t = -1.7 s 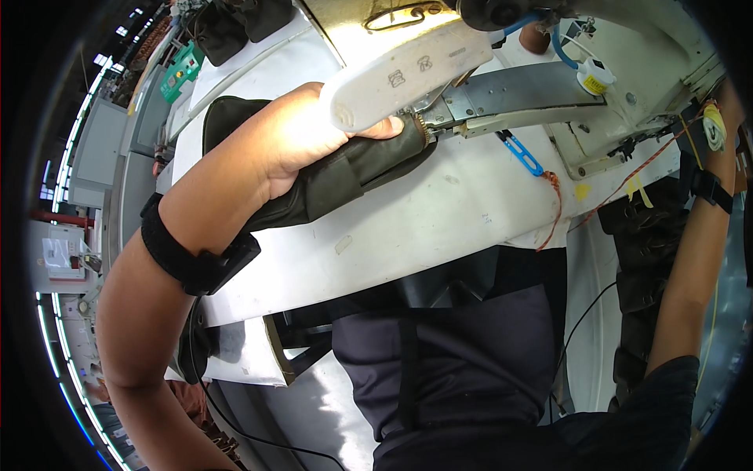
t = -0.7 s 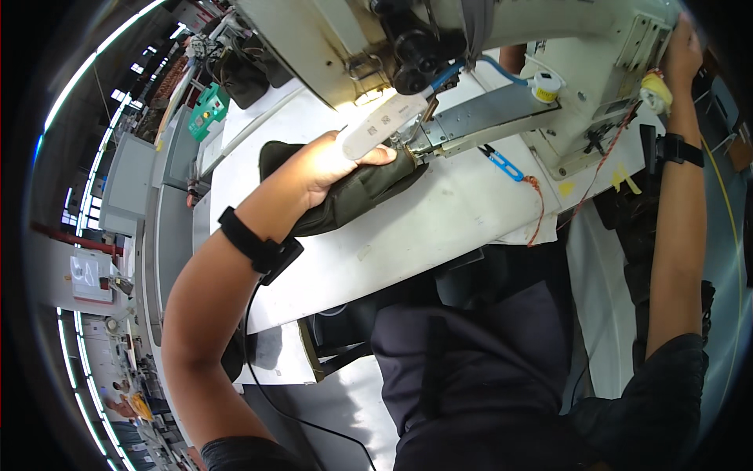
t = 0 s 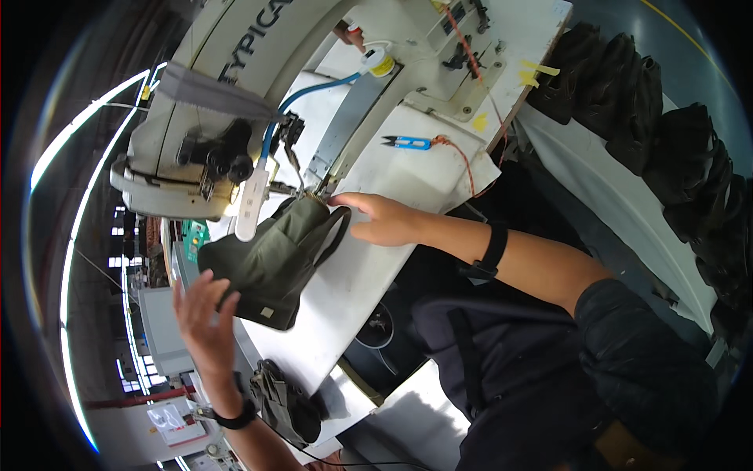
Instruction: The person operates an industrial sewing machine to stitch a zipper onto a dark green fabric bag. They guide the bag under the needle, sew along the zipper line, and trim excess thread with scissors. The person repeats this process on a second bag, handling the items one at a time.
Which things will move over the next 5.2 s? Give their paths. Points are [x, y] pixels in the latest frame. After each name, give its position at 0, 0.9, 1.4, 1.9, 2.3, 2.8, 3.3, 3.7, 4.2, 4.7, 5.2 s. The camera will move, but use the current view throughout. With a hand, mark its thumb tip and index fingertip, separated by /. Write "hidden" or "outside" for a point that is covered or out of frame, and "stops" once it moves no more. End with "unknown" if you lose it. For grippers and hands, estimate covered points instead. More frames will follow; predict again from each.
dark green zippered handbag: [273, 257] [353, 282] [348, 280] [344, 280] [342, 280] [341, 278] [347, 266] [344, 266] [351, 268] [351, 265] [365, 273]
left hand: [229, 296]/[223, 286] [306, 206]/[318, 207] [311, 202]/[319, 203] [304, 202]/[312, 206] [305, 198]/[311, 198] [293, 193]/[301, 181] [298, 182]/[298, 171] [295, 189]/[291, 189] [298, 166]/[308, 171] [287, 166]/[293, 160] [337, 268]/[318, 254]
right hand: [354, 226]/[337, 211] [326, 210]/[329, 209] [323, 205]/[334, 216] [338, 222]/[346, 223] [352, 228]/[365, 241] [346, 221]/[367, 236] [349, 198]/[354, 209] [353, 197]/[355, 204] [344, 198]/[357, 210] [400, 234]/[405, 237] [401, 242]/[417, 245]

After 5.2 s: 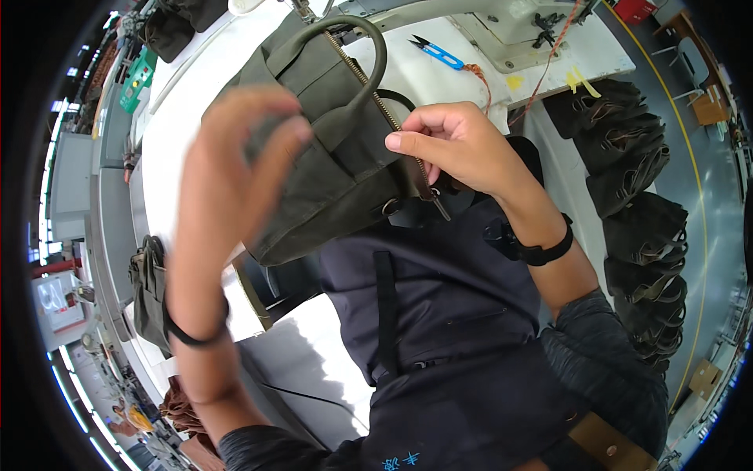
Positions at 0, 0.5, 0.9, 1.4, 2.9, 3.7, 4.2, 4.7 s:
dark green zippered handbag: [324, 159] [295, 138] [278, 135] [291, 130] [289, 106] [283, 90] [274, 87] [270, 90]
left hand: [300, 132]/[284, 106] [346, 173]/[350, 170] [361, 176]/[362, 171] [358, 181]/[364, 177] [390, 185]/[343, 120] [370, 142]/[334, 87] [365, 129]/[331, 73] [365, 133]/[329, 67]
right hand: [390, 139]/[400, 153] [373, 137]/[382, 165] [367, 150]/[378, 174] [362, 151]/[395, 176] [372, 156]/[389, 191] [353, 113]/[375, 149] [354, 100]/[371, 134] [344, 103]/[361, 137]

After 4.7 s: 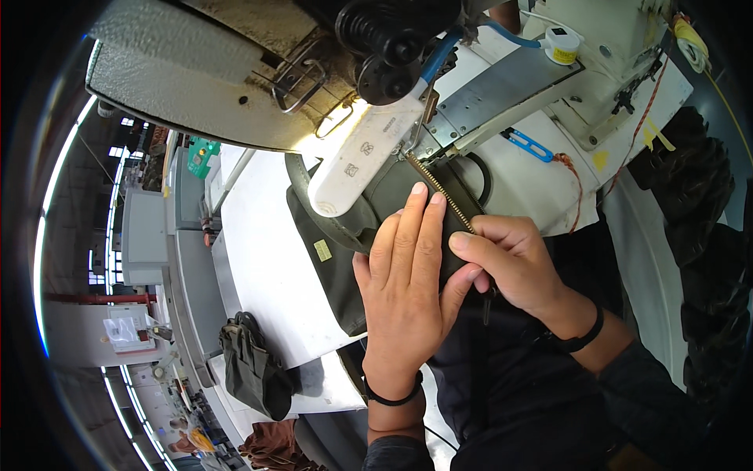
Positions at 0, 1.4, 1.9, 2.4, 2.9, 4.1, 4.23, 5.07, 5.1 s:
dark green zippered handbag: [376, 224] [355, 207] [344, 207] [342, 198] [338, 203] [323, 187] stops
left hand: [477, 265]/[436, 198] [450, 225]/[415, 170] [419, 196]/[400, 175] [429, 214]/[402, 167] [405, 201]/[406, 181] [390, 180]/[393, 167] [389, 177]/[392, 164] [391, 167]/[393, 153] [393, 167]/[393, 153]
right hand: [456, 241]/[474, 270] [438, 202]/[421, 205] [417, 166]/[412, 187] [438, 166]/[437, 193] [423, 180]/[418, 193] [423, 170]/[424, 181] [426, 169]/[427, 182] [425, 161]/[427, 162] [425, 163]/[427, 157]

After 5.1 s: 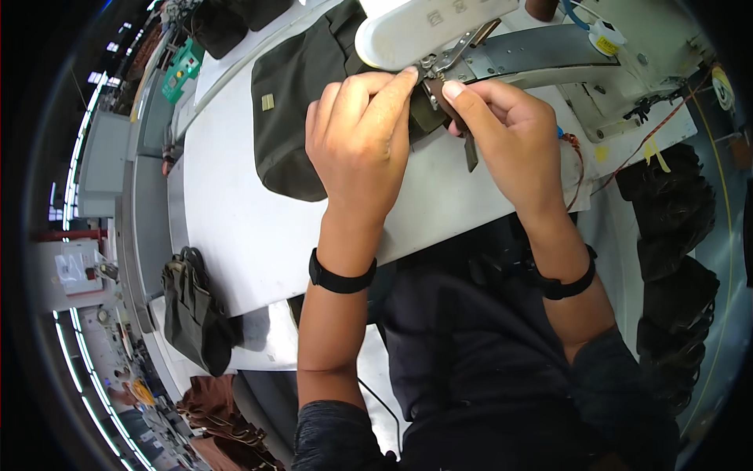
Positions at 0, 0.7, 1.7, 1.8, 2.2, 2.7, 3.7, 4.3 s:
dark green zippered handbag: [324, 94] [367, 179] [400, 213] [392, 216] [401, 211] [410, 218] [424, 212] [432, 210]
left hand: [404, 95]/[412, 78] [365, 268]/[390, 209] [407, 91]/[413, 83] [404, 85]/[413, 82] [416, 90]/[414, 103] [403, 99]/[407, 111] [418, 107]/[403, 109] [424, 112]/[410, 82]
right hand: [447, 96]/[447, 94] [480, 104]/[464, 92] [483, 75]/[462, 73] [484, 67]/[464, 66] [540, 85]/[547, 51] [460, 137]/[428, 129] [462, 125]/[439, 118] [465, 111]/[464, 117]

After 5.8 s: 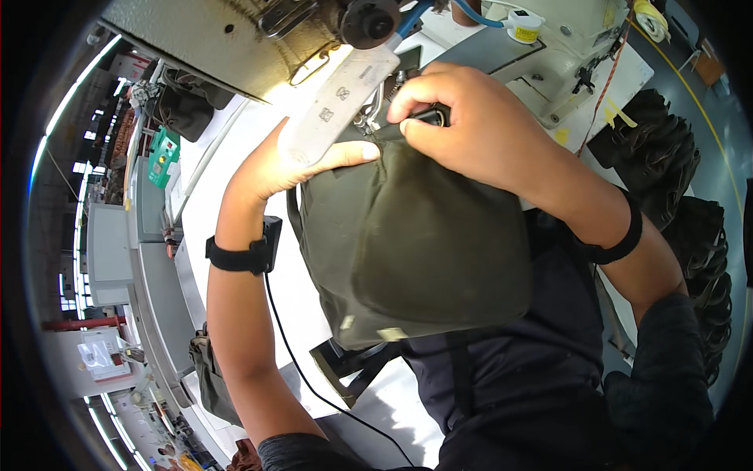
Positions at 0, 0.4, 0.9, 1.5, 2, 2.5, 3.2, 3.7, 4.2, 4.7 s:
dark green zippered handbag: [409, 235] [424, 228] [430, 221] [416, 228] [348, 212] [326, 214] [315, 199] [321, 207] [315, 198] [319, 186]
left hand: [372, 153]/[356, 123] [379, 161]/[373, 126] [384, 150]/[338, 149] [315, 145]/[305, 123] [342, 257]/[316, 176] [401, 227]/[358, 147] [378, 216]/[358, 150] [412, 214]/[373, 156] [406, 184]/[356, 145] [379, 172]/[365, 152]
right hand: [410, 124]/[404, 114] [411, 114]/[399, 115] [406, 103]/[399, 99] [412, 122]/[413, 103] [387, 180]/[397, 198] [388, 161]/[385, 187] [396, 153]/[384, 161] [403, 163]/[382, 159] [401, 145]/[382, 153] [408, 163]/[394, 161]

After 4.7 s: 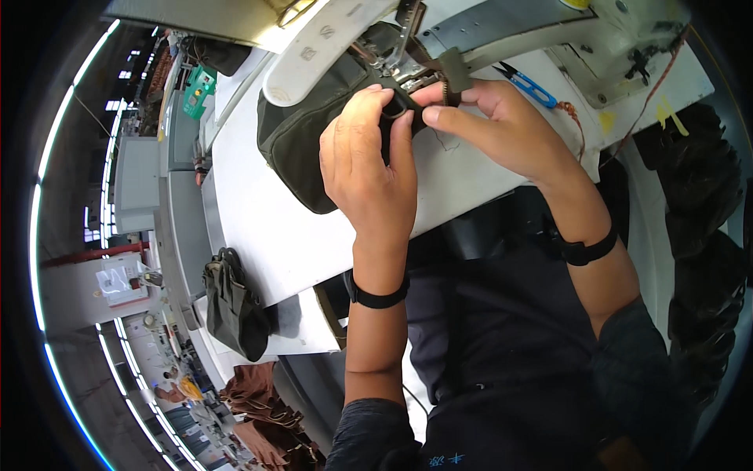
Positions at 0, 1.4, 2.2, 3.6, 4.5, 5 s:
dark green zippered handbag: [335, 124] [346, 136] [337, 117] [316, 110] [317, 103] [318, 97]
left hand: [400, 116]/[384, 93] [383, 104]/[378, 103] [361, 74]/[357, 77] [387, 138]/[389, 92] stops
right hand: [431, 110]/[419, 107] [420, 138]/[423, 139] [404, 102]/[407, 111] [437, 56]/[451, 66] [436, 91]/[417, 69] [437, 88]/[415, 66]

